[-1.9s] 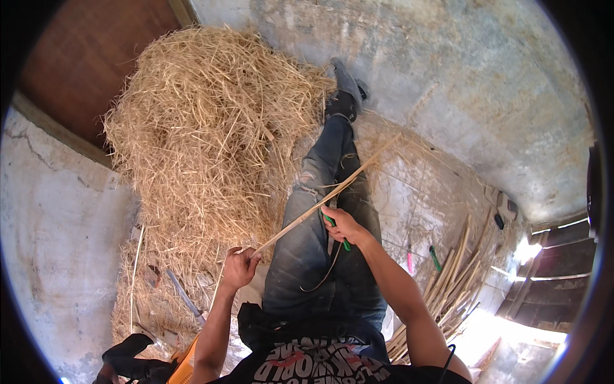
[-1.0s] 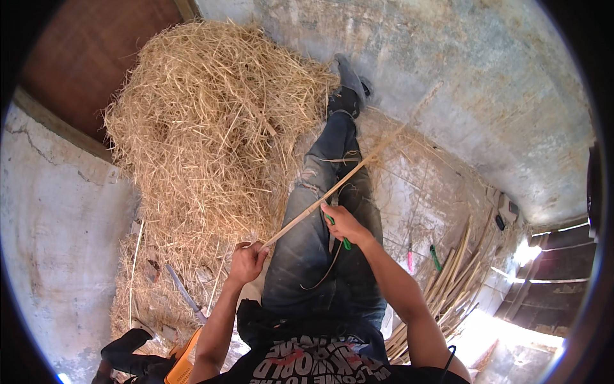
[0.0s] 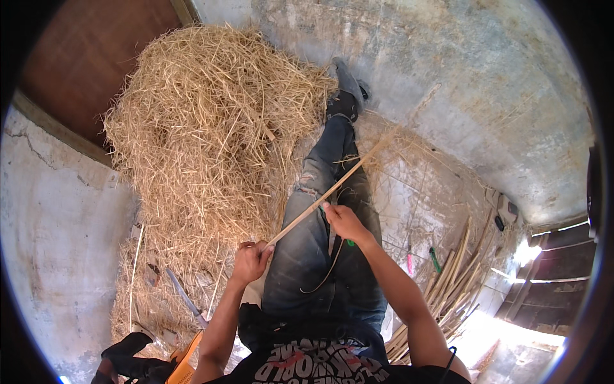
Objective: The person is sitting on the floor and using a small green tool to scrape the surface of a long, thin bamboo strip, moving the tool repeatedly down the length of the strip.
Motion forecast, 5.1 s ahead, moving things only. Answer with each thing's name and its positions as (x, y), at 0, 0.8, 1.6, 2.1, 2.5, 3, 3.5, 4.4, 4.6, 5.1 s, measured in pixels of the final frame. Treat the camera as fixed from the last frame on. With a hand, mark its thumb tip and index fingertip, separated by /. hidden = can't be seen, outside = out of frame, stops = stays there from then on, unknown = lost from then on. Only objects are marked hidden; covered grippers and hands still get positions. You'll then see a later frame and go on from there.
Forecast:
long thin bamboo strip: (327, 194) (329, 191) (330, 188) (331, 188) (332, 187) (316, 200) (324, 187) (333, 187) (322, 162) (267, 201)
green utility knife: (340, 228) (337, 220) (337, 219) (337, 218) (350, 204) (342, 200) (337, 255) (352, 208) (333, 191) (343, 201)
curled bamboo shaving: hidden (354, 169) (354, 169) (354, 169) (354, 169) (356, 183) (357, 257) (349, 158) stops
left hand: (272, 247)/(266, 253) (276, 242)/(269, 249) (276, 244)/(268, 250) (277, 240)/(269, 247) (281, 240)/(275, 244) (283, 240)/(277, 242) (284, 236)/(279, 242) (276, 252)/(277, 250) (296, 261)/(291, 249) (261, 233)/(246, 209)
right hand: (325, 202)/(331, 221) (331, 197)/(335, 219) (325, 198)/(331, 210) (330, 195)/(334, 218) (336, 194)/(342, 199) (333, 187)/(333, 193) (321, 244)/(327, 248) (339, 196)/(340, 195) (318, 183)/(317, 177) (342, 207)/(330, 192)

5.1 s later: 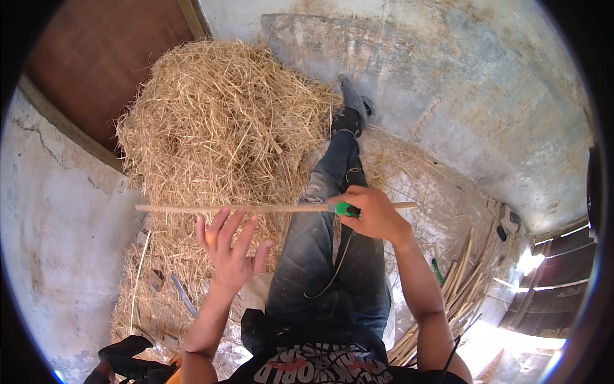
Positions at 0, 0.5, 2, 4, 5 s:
long thin bamboo strip: (273, 208) (321, 214) (315, 216) (319, 220) (319, 220)
green utility knife: (345, 209) (339, 217) (317, 233) (325, 231) (400, 280)
left hand: (268, 237)/(255, 214) (291, 250)/(289, 243) (278, 263)/(279, 261) (284, 262)/(284, 260) (284, 262)/(281, 262)
right hand: (344, 215)/(333, 201) (334, 222)/(341, 216) (311, 234)/(311, 240) (319, 230)/(315, 236) (405, 271)/(412, 270)

